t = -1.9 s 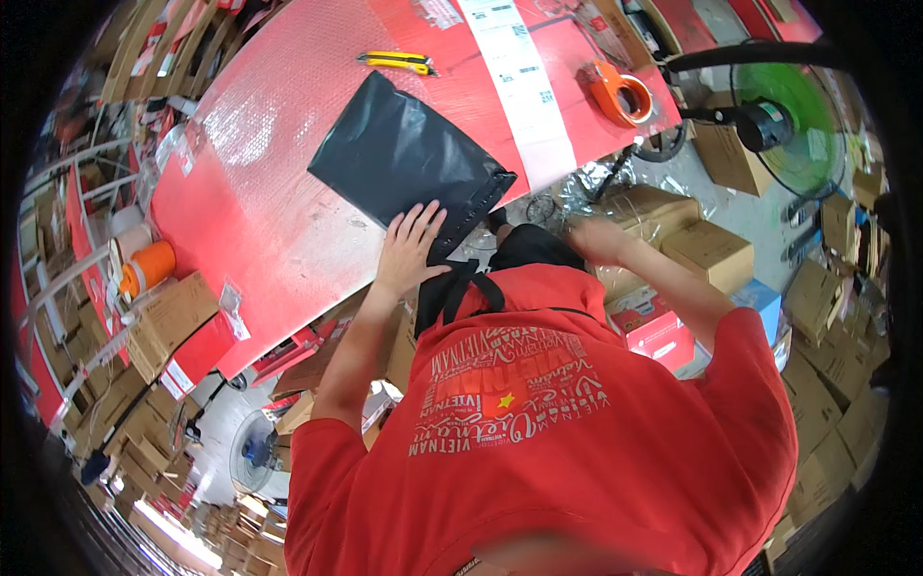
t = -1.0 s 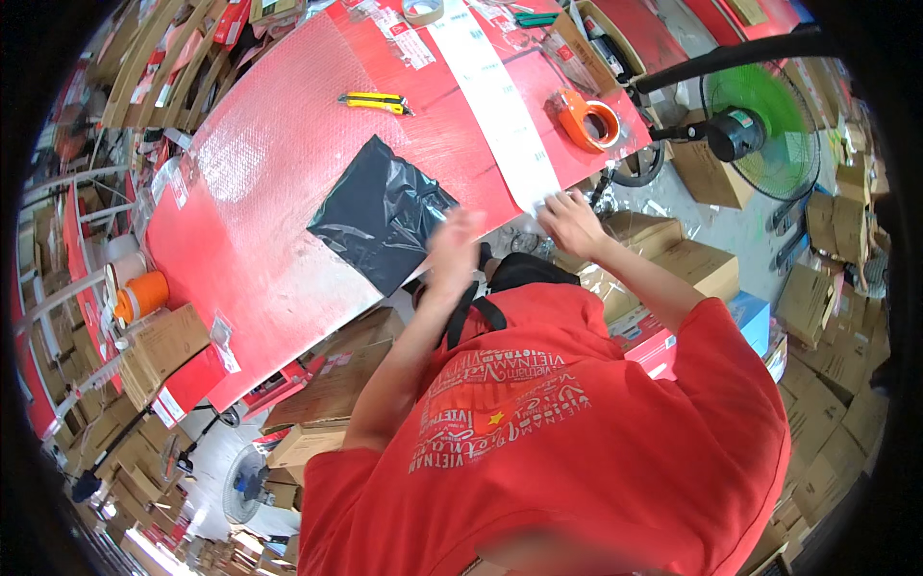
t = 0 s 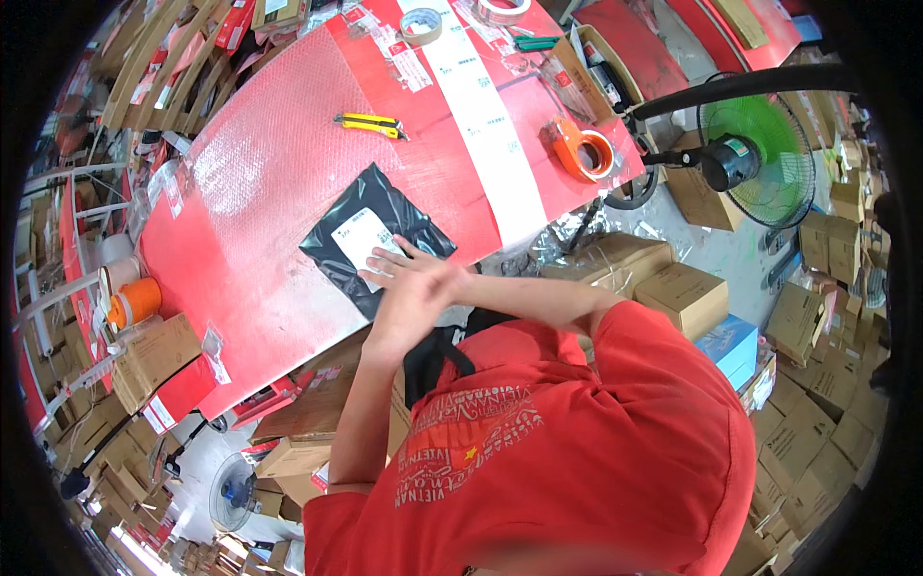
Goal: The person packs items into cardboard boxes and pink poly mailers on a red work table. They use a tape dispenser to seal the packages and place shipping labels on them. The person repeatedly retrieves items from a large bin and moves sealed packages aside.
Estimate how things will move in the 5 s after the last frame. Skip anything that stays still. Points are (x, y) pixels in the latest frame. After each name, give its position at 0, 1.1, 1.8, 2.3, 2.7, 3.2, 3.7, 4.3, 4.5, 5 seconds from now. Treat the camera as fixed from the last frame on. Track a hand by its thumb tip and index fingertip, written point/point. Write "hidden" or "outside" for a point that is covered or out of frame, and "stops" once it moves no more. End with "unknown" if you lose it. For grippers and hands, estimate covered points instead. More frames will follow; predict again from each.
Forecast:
black poly mailer: hidden hidden hidden hidden hidden hidden (295, 243) (290, 224) (286, 232) (348, 262)
pink item in clear packet: hidden hidden hidden hidden (280, 453) (281, 332) (427, 223) (346, 301) (363, 274) hidden
left hand: (454, 284)/(455, 264) (396, 437)/(391, 444) (370, 407)/(359, 405) (355, 394)/(343, 387) (290, 381)/(265, 370) unknown
right hand: (393, 295)/(359, 271) (325, 306)/(296, 288) (341, 305)/(317, 286) (351, 310)/(327, 294) unknown

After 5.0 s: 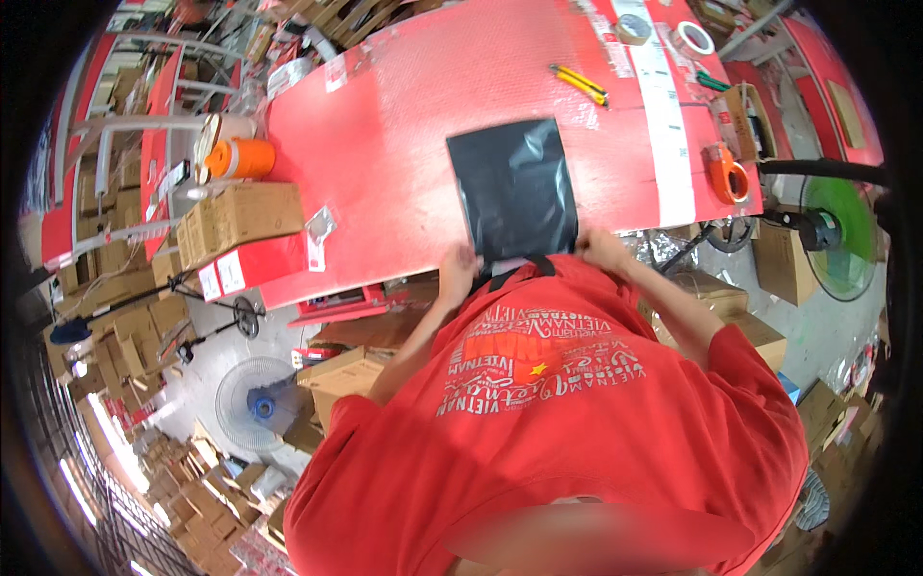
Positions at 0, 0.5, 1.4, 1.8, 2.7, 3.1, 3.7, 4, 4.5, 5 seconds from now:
black poly mailer: (513, 192) (554, 157) (550, 170) (565, 164) (565, 164) (556, 168) hidden hidden hidden hidden
white shipping label: hidden hidden hidden hidden (689, 189) (555, 170) hidden hidden hidden hidden
left hand: (479, 253)/(470, 243) (497, 227)/(511, 215) (509, 221)/(499, 208) (586, 195)/(574, 172) (678, 233)/(682, 226) (608, 213)/(603, 197) (504, 234)/(488, 201) (539, 250)/(554, 228) (590, 346)/(589, 331) (614, 353)/(603, 331)
right hand: (572, 240)/(578, 242) (617, 199)/(622, 204) (597, 190)/(602, 169) (653, 209)/(660, 196) (708, 163)/(708, 161) (558, 209)/(558, 170) (518, 149)/(503, 141) (578, 340)/(586, 334) (562, 452)/(558, 450) (560, 425)/(546, 418)

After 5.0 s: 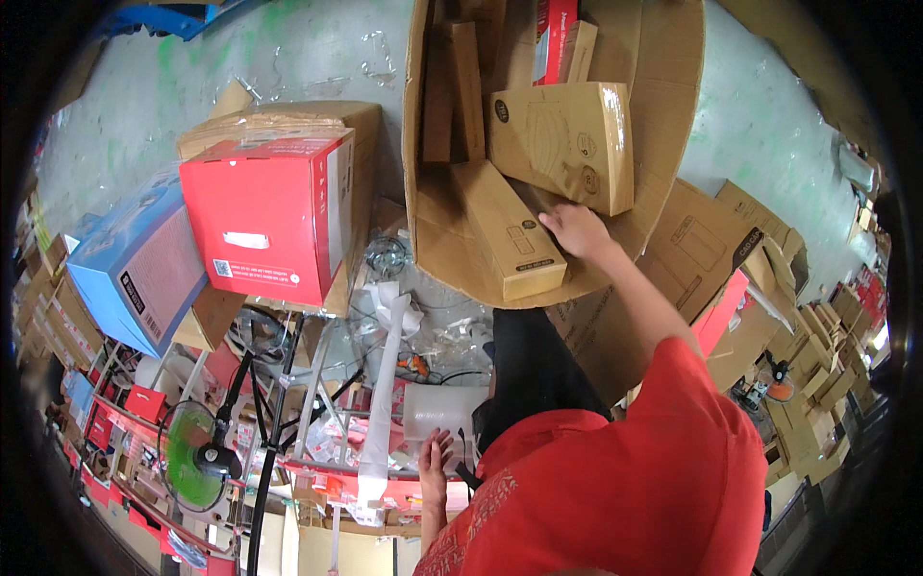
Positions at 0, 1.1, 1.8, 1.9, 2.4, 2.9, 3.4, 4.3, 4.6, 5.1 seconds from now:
long narrow cardboard box: (545, 209) outside (456, 498) (457, 504) (456, 494) (459, 476) (465, 500) (470, 485) (477, 482) (461, 484)
orange tape dispenser: (333, 484) (333, 484) (328, 477) (356, 495) (449, 502) (474, 432) (417, 455) (420, 475) (460, 452) (336, 491)
left hand: (434, 443)/(438, 429) (443, 551)/(424, 536) (446, 500)/(442, 494) (442, 509)/(436, 498) (448, 486)/(449, 483) (446, 477)/(461, 487) (490, 502)/(455, 511) (453, 475)/(465, 494) (470, 480)/(494, 486) (477, 475)/(492, 486)
right hand: (534, 216)/(552, 216) outside (338, 472)/(327, 475) (362, 492)/(350, 489) (458, 489)/(449, 503) (478, 430)/(465, 427) (423, 450)/(416, 446) (431, 455)/(432, 471) (474, 447)/(469, 438) (346, 474)/(347, 483)

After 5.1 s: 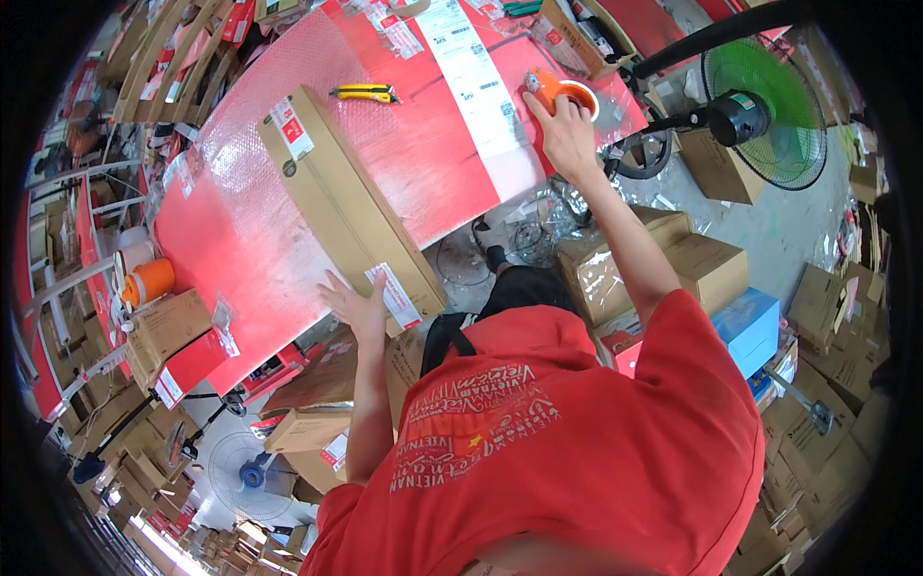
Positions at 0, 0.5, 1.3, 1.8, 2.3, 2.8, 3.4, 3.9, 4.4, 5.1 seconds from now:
long narrow cardboard box: (350, 213) (357, 209) (350, 208) (362, 204) (200, 43) hidden hidden hidden hidden hidden
wide brown cardboard box: (707, 269) (707, 269) (707, 269) (707, 269) (707, 269) (699, 269) (589, 250) (333, 255) (326, 258) (347, 230)
orange tape dispenser: (560, 99) (561, 97) (561, 97) (561, 97) (561, 97) (561, 97) (561, 97) (557, 91) (396, 316) (341, 268)
strip of shipping labels: (477, 89) (490, 114) (468, 80) stops
white shipping label: hidden (527, 196) (353, 102) (373, 230) (212, 18) hidden hidden hidden hidden hidden
left hand: (372, 272)/(326, 264) (529, 233)/(535, 222) (452, 279)/(456, 268) (365, 297)/(386, 290) (165, 168)/(200, 116) (415, 231)/(420, 221) (422, 244)/(414, 180) (345, 340)/(312, 269) (278, 316)/(307, 307) (244, 247)/(261, 246)
right hand: (543, 130)/(529, 99) (543, 253)/(541, 242) (374, 164)/(347, 141) (409, 291)/(372, 271) (653, 238)/(657, 243) (700, 267)/(716, 301) (598, 397)/(611, 337) (542, 104)/(555, 87) (434, 337)/(374, 309) (392, 290)/(354, 277)

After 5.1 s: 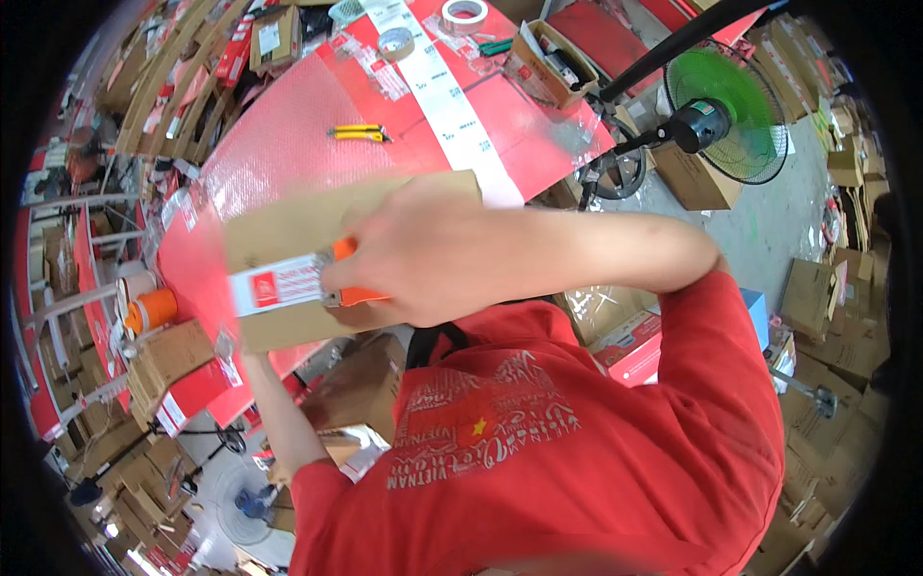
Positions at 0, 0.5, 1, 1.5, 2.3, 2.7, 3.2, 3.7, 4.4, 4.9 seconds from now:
wide brown cardboard box: (346, 259) (276, 282) (253, 289) (316, 252) (316, 252) (316, 252) (330, 240) (330, 242) (208, 80) hidden
orange tape dispenser: (350, 274) (294, 291) (356, 263) (532, 117) stops
strip of shipping labels: (447, 104) (447, 104) (447, 104) (447, 104) (443, 118) (427, 137) (324, 212) (324, 212) (440, 114) (458, 163)
white shipping label: hidden hidden hidden hidden (488, 172) outside (345, 222) (343, 230) hidden hidden
left hand: (251, 274)/(266, 275) (166, 279)/(204, 275) (156, 273)/(177, 272) (355, 363)/(351, 351) (531, 228)/(531, 216) (504, 271)/(499, 258) (400, 353)/(395, 329) (310, 315)/(312, 303) (162, 201)/(179, 166) (337, 255)/(290, 254)
right hand: (393, 298)/(359, 286) (328, 307)/(317, 295) (368, 278)/(346, 265) (526, 137)/(506, 112) (531, 197)/(528, 193) outside (316, 207)/(286, 167) (482, 288)/(485, 288) (484, 197)/(479, 190) (504, 196)/(502, 189)

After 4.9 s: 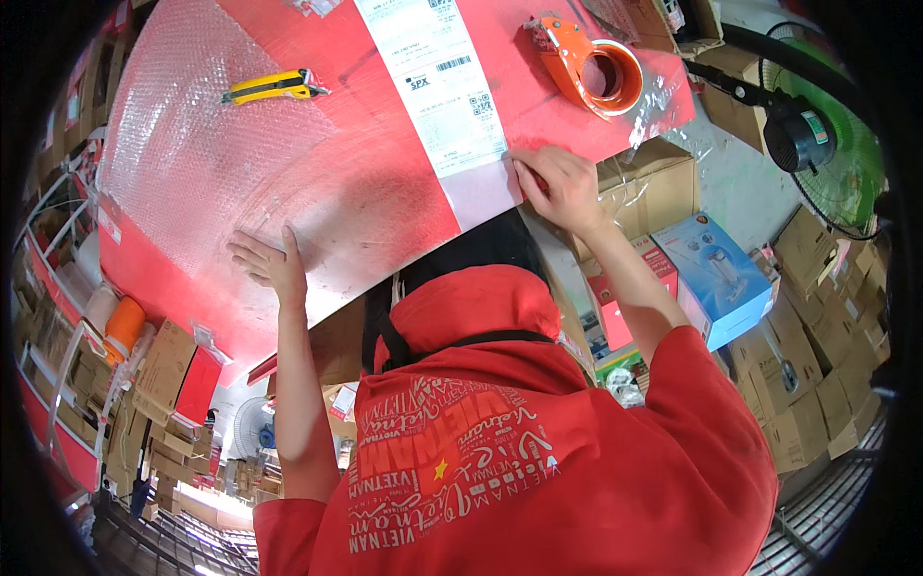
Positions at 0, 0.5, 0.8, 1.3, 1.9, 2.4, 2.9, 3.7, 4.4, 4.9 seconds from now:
right hand: (518, 165)/(517, 154) (504, 160)/(495, 136) (505, 153)/(499, 135) (506, 146)/(496, 129) (505, 147)/(499, 133) (505, 147)/(499, 133) (505, 146)/(499, 133) (506, 145)/(499, 132) (319, 363)/(310, 355) (395, 368)/(386, 359)

